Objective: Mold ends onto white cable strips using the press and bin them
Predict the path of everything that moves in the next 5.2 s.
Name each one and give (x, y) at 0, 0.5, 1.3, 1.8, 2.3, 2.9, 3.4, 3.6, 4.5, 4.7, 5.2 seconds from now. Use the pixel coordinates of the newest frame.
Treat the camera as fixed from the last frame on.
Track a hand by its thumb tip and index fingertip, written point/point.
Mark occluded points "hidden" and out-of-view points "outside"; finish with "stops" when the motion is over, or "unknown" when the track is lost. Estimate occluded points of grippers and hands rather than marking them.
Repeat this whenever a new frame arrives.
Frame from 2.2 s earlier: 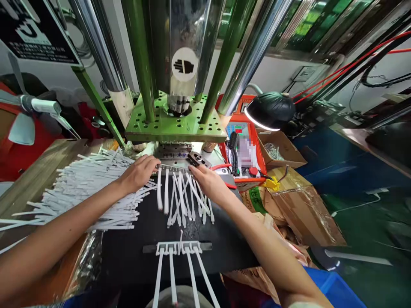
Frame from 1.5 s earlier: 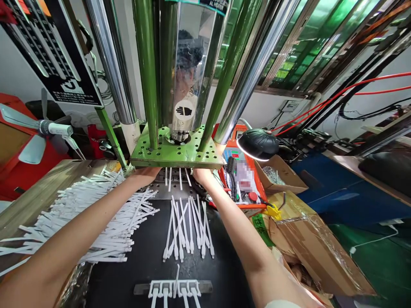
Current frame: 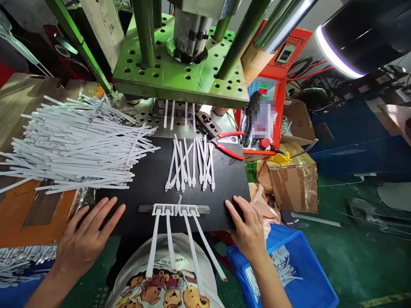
slotted metal fixture bar: (174, 209) (174, 209) (182, 205) (185, 206) (177, 210) (177, 210) (177, 210) (176, 208) (179, 210) (173, 210) (173, 210)
white plastic runner: (177, 206) (177, 206) (227, 177) hidden hidden hidden hidden hidden hidden hidden hidden
white cable strip: (153, 244) (153, 244) (153, 244) (180, 258) hidden hidden hidden hidden hidden hidden hidden
white cable strip: (171, 242) (171, 242) (171, 242) (185, 239) hidden hidden hidden hidden hidden hidden hidden
white cable strip: hidden hidden hidden hidden hidden hidden (79, 271) (135, 233) (175, 243) (170, 244) (170, 244)
white cable strip: hidden hidden hidden hidden hidden hidden (176, 180) (211, 218) (191, 233) stops
left hand: (105, 221)/(124, 207) (124, 224)/(132, 206) (152, 209)/(159, 201) (167, 225)/(183, 220) (180, 172)/(169, 184) (144, 157)/(144, 160) (121, 196)/(126, 189) (160, 211)/(166, 208) (168, 211)/(172, 211) (148, 175)/(150, 174) unknown
right hand: (237, 219)/(227, 200) (224, 223)/(220, 203) (244, 162)/(236, 157) (245, 214)/(239, 205) (213, 170)/(214, 177) (142, 129)/(141, 131) (193, 196)/(186, 194) (192, 212)/(186, 212) (170, 159)/(163, 162) (147, 140)/(148, 142) (198, 186)/(191, 183)

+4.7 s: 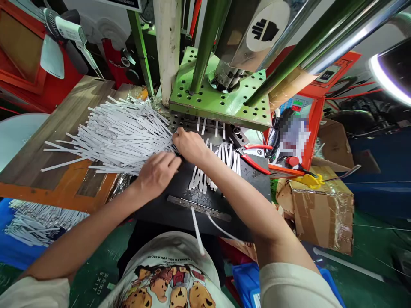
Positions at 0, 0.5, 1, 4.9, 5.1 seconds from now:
white cable strip: hidden (200, 191) (235, 243) hidden hidden
right hand: (180, 141)/(178, 143) (223, 191)/(216, 187) (217, 219)/(212, 215) (230, 107)/(222, 99) (239, 156)/(232, 147)

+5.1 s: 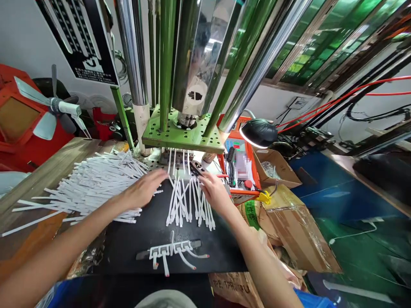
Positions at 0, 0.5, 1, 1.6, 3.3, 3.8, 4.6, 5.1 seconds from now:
slotted metal fixture bar: (168, 250) (168, 250) (168, 250) (172, 243) (179, 240) stops
white cable strip: (198, 255) (198, 255) (198, 255) (198, 257) (207, 262) hidden hidden hidden
white cable strip: hidden hidden hidden hidden hidden hidden (111, 239) (170, 247)
white cable strip: hidden hidden hidden hidden hidden hidden (160, 191) (187, 240)
left hand: (156, 186)/(167, 176) (112, 259)/(130, 245) (109, 257)/(129, 245) (149, 242)/(155, 239) unknown
right hand: (202, 186)/(197, 179) (228, 260)/(216, 239) (232, 262)/(217, 238) (194, 244)/(186, 242) (250, 248)/(246, 239) (206, 208)/(210, 221) (176, 202)/(171, 203) (188, 246)/(183, 244)

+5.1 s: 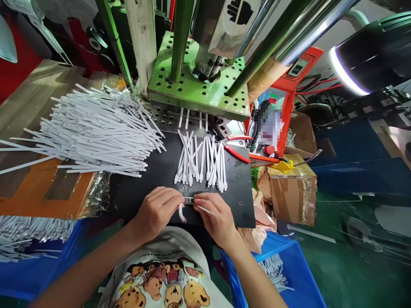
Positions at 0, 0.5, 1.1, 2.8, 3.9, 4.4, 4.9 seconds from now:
slotted metal fixture bar: (188, 200) (184, 200) (184, 200) (184, 200) (199, 100) (198, 97) (198, 94)
slotted metal fixture bar: hidden hidden hidden (201, 99) (182, 202) stops
white cable strip: hidden hidden hidden (198, 108) (184, 228) stops
white cable strip: hidden hidden hidden (215, 109) (206, 226) stops
white cable strip: hidden hidden hidden (187, 106) (172, 223) stops
white cable strip: hidden hidden hidden (223, 112) (219, 226) stops
white cable strip: (182, 213) (191, 221) (191, 221) (191, 221) (190, 116) (188, 112) (191, 107)
white cable strip: (204, 210) (210, 227) (210, 227) (210, 227) (204, 121) (200, 116) (203, 109)
white cable strip: hidden hidden (120, 165) (174, 207) (181, 114) (183, 108) (182, 110)
white cable strip: hidden hidden (172, 158) (216, 214) (213, 123) (208, 116) (210, 113)
left hand: (179, 203)/(184, 202) (158, 182)/(163, 180) (121, 163)/(129, 157) (187, 96)/(190, 88) (175, 105)/(180, 100) (178, 102)/(180, 93) (172, 104)/(191, 94)
right hand: (197, 205)/(193, 204) (189, 175)/(180, 175) (188, 172)/(184, 174) (221, 105)/(219, 99) (216, 110)/(211, 102) unknown

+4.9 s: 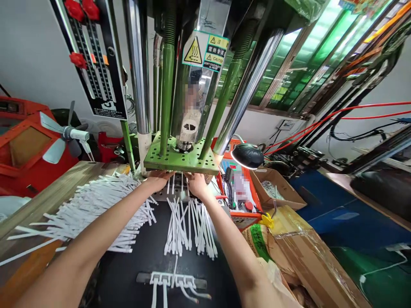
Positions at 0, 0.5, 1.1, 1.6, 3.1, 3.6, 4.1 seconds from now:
white plastic runner: (174, 275) (174, 275) (174, 275) (174, 275) (194, 260) (242, 258) hidden
left hand: (162, 181)/(175, 173) (103, 307)/(125, 281) (99, 298)/(126, 274) (121, 305)/(136, 272) (176, 243)/(191, 231) unknown
right hand: (189, 180)/(183, 173) outside/(224, 274) (235, 303)/(223, 267) outside/(211, 272) (210, 237)/(204, 232) (273, 261)/(264, 254) (230, 290)/(223, 268)

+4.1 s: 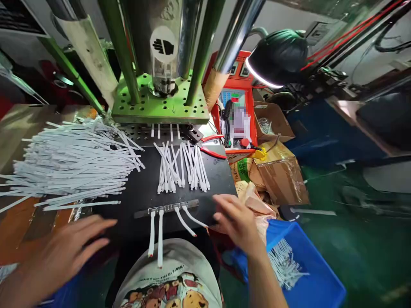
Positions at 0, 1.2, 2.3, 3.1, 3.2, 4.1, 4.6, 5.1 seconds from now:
white cable strip: hidden hidden (157, 216) (160, 220) (162, 226) (162, 226) (165, 216) (165, 222)
white cable strip: hidden hidden (202, 205) (195, 218) (193, 219) (193, 219) (186, 218) (188, 224)
white cable strip: hidden hidden hidden hidden hidden (71, 255) (158, 216) (156, 220)
white cable strip: hidden hidden hidden hidden hidden (202, 215) (198, 223) (187, 223)
right hand: (222, 211)/(218, 197) (149, 157)/(150, 159) (179, 210)/(175, 210) (166, 193)/(155, 198) (132, 191)/(132, 191) (187, 210)/(182, 210) (187, 210)/(180, 213) unknown

